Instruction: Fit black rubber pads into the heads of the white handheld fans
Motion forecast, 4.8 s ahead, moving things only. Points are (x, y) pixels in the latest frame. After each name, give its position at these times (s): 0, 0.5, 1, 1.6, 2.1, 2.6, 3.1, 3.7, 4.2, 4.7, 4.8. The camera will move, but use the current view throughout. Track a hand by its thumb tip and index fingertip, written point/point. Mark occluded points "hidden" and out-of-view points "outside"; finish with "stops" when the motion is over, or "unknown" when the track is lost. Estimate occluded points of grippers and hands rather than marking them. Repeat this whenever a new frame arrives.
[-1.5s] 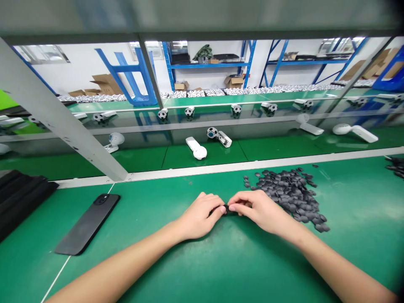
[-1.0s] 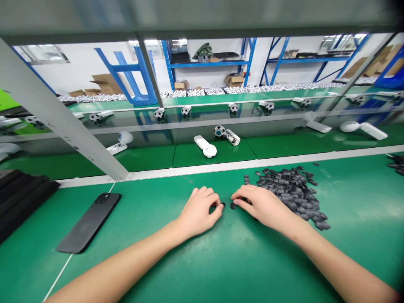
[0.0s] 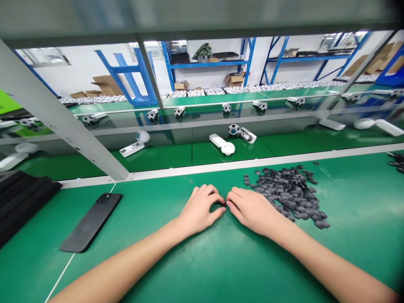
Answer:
black rubber pad: (224, 205) (219, 199) hidden hidden hidden (218, 203) hidden hidden (216, 198) (214, 195) (214, 195)
black rubber pad: hidden hidden hidden hidden hidden (233, 203) (232, 198) stops
left hand: (225, 209)/(224, 205) (219, 200)/(219, 201) (216, 199)/(215, 201) (219, 201)/(218, 201) (221, 202)/(221, 203) (220, 204)/(217, 206) (221, 202)/(219, 203) (219, 200)/(219, 201) (216, 197)/(214, 200) (213, 194)/(212, 197) (213, 195)/(212, 198)
right hand: (229, 203)/(230, 205) (234, 199)/(236, 201) (236, 199)/(235, 201) (236, 199)/(238, 203) (234, 201)/(236, 206) (237, 203)/(241, 208) (235, 197)/(236, 201) (237, 193)/(238, 197) stops

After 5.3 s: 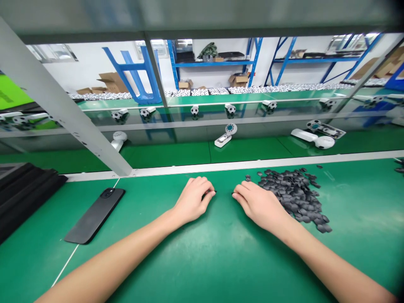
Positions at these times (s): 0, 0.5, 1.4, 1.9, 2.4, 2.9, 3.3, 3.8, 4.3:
left hand: (214, 194)/(213, 197) (220, 202)/(215, 200) stops
right hand: (237, 196)/(239, 199) (237, 196)/(238, 198) (236, 201)/(232, 199) (239, 204)/(232, 196) stops

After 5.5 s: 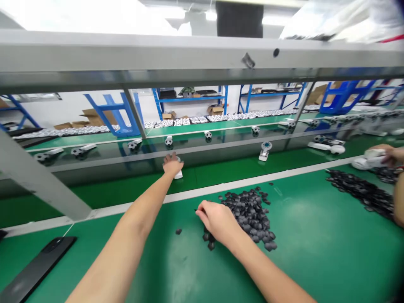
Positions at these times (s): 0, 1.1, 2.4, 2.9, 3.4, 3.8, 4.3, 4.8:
white handheld fan: (178, 168) (125, 273) outside (47, 292) (61, 278) (114, 248) (117, 247) (121, 246)
black rubber pad: (196, 210) (170, 236) hidden hidden hidden (166, 244) (168, 249) (170, 254)
left hand: (183, 161)/(177, 154) (171, 241)/(170, 215) (173, 254)/(177, 235) unknown
right hand: (199, 212)/(200, 214) (172, 240)/(174, 243) unknown

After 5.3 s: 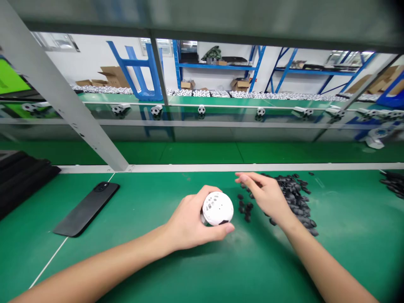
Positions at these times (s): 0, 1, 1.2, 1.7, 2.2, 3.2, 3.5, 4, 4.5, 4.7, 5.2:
white handheld fan: (217, 209) (201, 192) (202, 188) (204, 190) (204, 191) (200, 186) (202, 184) (206, 185) (207, 186) (205, 185) (202, 184)
black rubber pad: hidden (237, 187) (219, 205) (213, 205) (212, 206) hidden hidden hidden hidden hidden hidden
black rubber pad: hidden hidden hidden hidden hidden (236, 189) (216, 205) (213, 207) (211, 207) (211, 207) hidden
left hand: (230, 226)/(221, 196) (210, 210)/(205, 182) (211, 207)/(207, 181) (222, 220)/(211, 184) (218, 213)/(210, 186) (210, 206)/(207, 185) (209, 213)/(207, 193) (221, 226)/(219, 199) (220, 222)/(218, 206) (215, 214)/(216, 202) (209, 205)/(210, 186)
right hand: (241, 179)/(235, 181) (238, 185)/(237, 190) (222, 204)/(219, 206) (212, 208)/(216, 212) (217, 205)/(220, 210) (238, 190)/(236, 193) (217, 207)/(220, 212) (209, 211)/(218, 215) (209, 212)/(223, 219) (218, 200)/(222, 208) (244, 183)/(242, 183)

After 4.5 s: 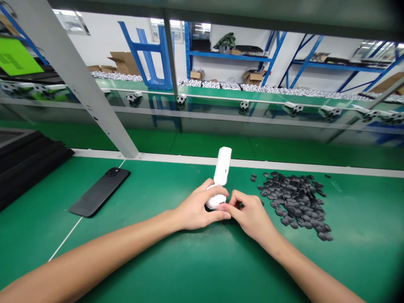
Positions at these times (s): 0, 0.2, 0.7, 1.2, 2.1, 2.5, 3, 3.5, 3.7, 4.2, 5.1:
white handheld fan: (220, 179) (219, 178) (214, 178) (215, 176) (229, 185) (218, 179) (207, 158) (202, 139) (211, 141) (284, 146) (284, 146)
black rubber pad: (253, 179) (253, 179) (252, 179) (230, 196) hidden hidden hidden hidden hidden hidden hidden
black rubber pad: hidden hidden hidden hidden hidden hidden hidden (261, 187) (257, 190) (254, 174) hidden
left hand: (231, 217)/(229, 200) (227, 208)/(227, 196) (220, 199)/(221, 180) (221, 201)/(221, 183) (233, 210)/(228, 192) (223, 195)/(222, 189) (207, 177)/(205, 164) (197, 144)/(190, 138) (201, 151)/(198, 140) (216, 186)/(222, 173) (242, 227)/(249, 212)
right hand: (219, 206)/(234, 214) (229, 194)/(232, 202) (255, 179)/(252, 179) (232, 196)/(229, 197) (222, 201)/(228, 206) (237, 189)/(231, 197) (263, 182)/(259, 185) (266, 191)/(258, 189) (262, 193)/(252, 192) (263, 180)/(252, 175) (258, 197)/(258, 200)

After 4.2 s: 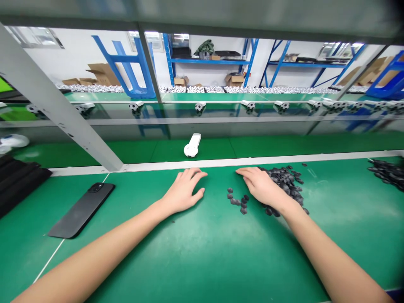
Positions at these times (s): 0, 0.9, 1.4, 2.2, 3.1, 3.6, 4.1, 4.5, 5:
black rubber pad: hidden (238, 202) (236, 201) (224, 201) (222, 198) (219, 198) (212, 203) hidden hidden
black rubber pad: hidden hidden hidden (232, 200) (225, 198) (223, 198) (223, 202) (223, 196) (217, 202)
left hand: (203, 188)/(207, 175) (228, 224)/(235, 208) (237, 242)/(247, 218) (224, 212)/(227, 187) (222, 203)/(224, 201) (218, 198)/(219, 204) (210, 200)/(204, 205) (217, 203)/(217, 199) (217, 205)/(212, 211)
right hand: (246, 177)/(236, 173) (242, 193)/(243, 195) (243, 194)/(245, 196) (235, 199)/(236, 200) (227, 197)/(227, 202) (226, 194)/(228, 203) (233, 196)/(228, 194) (223, 198)/(226, 199) (218, 202)/(218, 205)

